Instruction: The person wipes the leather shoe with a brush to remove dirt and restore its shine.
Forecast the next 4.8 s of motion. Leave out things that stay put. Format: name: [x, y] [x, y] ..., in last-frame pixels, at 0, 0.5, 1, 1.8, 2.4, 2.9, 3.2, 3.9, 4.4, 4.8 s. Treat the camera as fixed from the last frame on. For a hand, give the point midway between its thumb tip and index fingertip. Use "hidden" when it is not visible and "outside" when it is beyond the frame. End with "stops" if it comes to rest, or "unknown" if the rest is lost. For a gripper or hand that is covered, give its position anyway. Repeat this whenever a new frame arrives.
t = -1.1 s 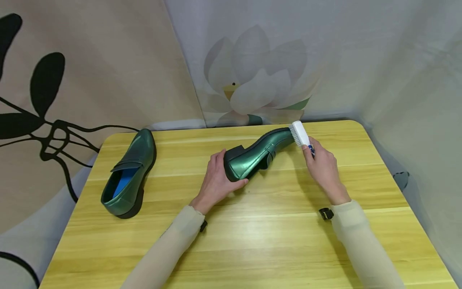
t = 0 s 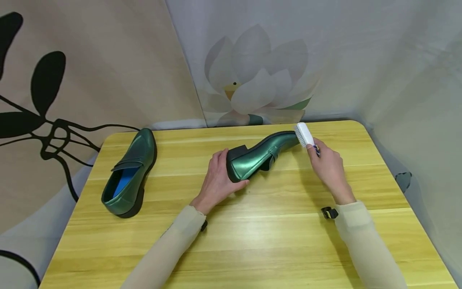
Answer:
white brush with blue handle: [307, 138] [290, 142] [258, 156] [258, 157] [295, 143] [303, 142] [281, 149] [269, 156] [301, 139] [316, 142]
right hand: [306, 141] [291, 145] [260, 159] [261, 160] [295, 147] [304, 146] [283, 153] [270, 159] [302, 143] [316, 145]

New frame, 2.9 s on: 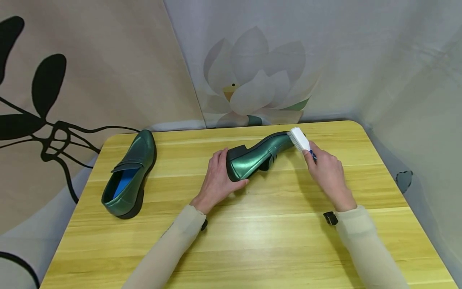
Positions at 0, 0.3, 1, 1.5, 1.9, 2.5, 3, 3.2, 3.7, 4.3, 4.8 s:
green leather loafer: [261, 155] [260, 155] [262, 153] [260, 154] [260, 154] [259, 151] [255, 148] [252, 147] [243, 149] stops
white brush with blue handle: [302, 142] [280, 149] [268, 156] [299, 139] [314, 142] [322, 138] [319, 137] [318, 136] [315, 139] [310, 141] [307, 144]
left hand: [234, 164] [233, 163] [233, 163] [233, 164] [232, 164] [230, 163] [223, 159] [222, 157] [217, 157] [223, 144] [242, 143]
right hand: [302, 146] [281, 153] [269, 159] [300, 143] [315, 145] [322, 141] [320, 141] [319, 141] [316, 143] [312, 144] [308, 147]

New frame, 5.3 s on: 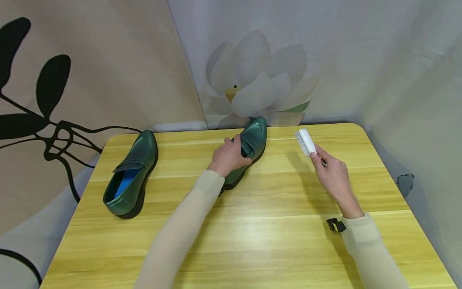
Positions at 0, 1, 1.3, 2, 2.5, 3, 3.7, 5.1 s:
green leather loafer: [248, 149] [212, 147] [193, 152] [185, 158] [181, 160] stops
green leather loafer: [132, 174] [132, 174] [132, 174] [132, 174] [132, 174] [132, 174] [132, 174] [124, 144]
white brush with blue handle: [308, 144] [305, 145] [302, 145] [301, 147] [299, 148] [304, 146] stops
left hand: [240, 147] [200, 151] [182, 155] [174, 156] [176, 156] [161, 144] [127, 166] [112, 145]

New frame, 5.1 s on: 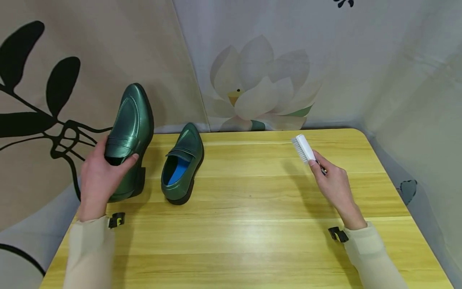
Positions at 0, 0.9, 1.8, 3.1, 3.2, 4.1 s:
green leather loafer: [129, 142] [233, 144] [264, 173] [256, 172] [256, 172] [273, 169]
white brush with blue handle: [305, 151] [316, 150] [299, 160] [286, 159] [285, 159] [302, 158]
left hand: [117, 145] [222, 139] [259, 166] [235, 171] [235, 170] [253, 162]
right hand: [308, 156] [318, 155] [302, 164] [287, 163] [287, 163] [304, 162]

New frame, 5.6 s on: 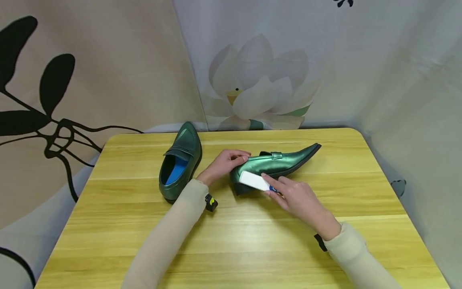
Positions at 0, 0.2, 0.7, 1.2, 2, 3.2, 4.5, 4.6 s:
white brush with blue handle: [258, 182] [261, 173] [258, 174] [257, 174] [271, 181] [294, 174] [277, 169] [283, 166]
right hand: [261, 182] [262, 179] [261, 179] [259, 179] [273, 183] [297, 176] [278, 174] [286, 172]

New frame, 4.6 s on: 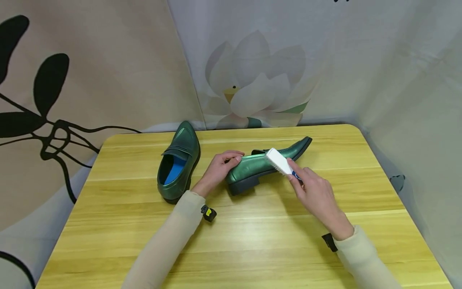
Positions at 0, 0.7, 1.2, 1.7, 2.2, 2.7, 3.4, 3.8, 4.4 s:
white brush with blue handle: [282, 164] [312, 144] [312, 142] [289, 157] [256, 178] [250, 185] [257, 184] [269, 177] [264, 165]
right hand: [284, 169] [313, 146] [313, 145] [289, 161] [259, 180] [254, 188] [260, 186] [272, 178] [268, 171]

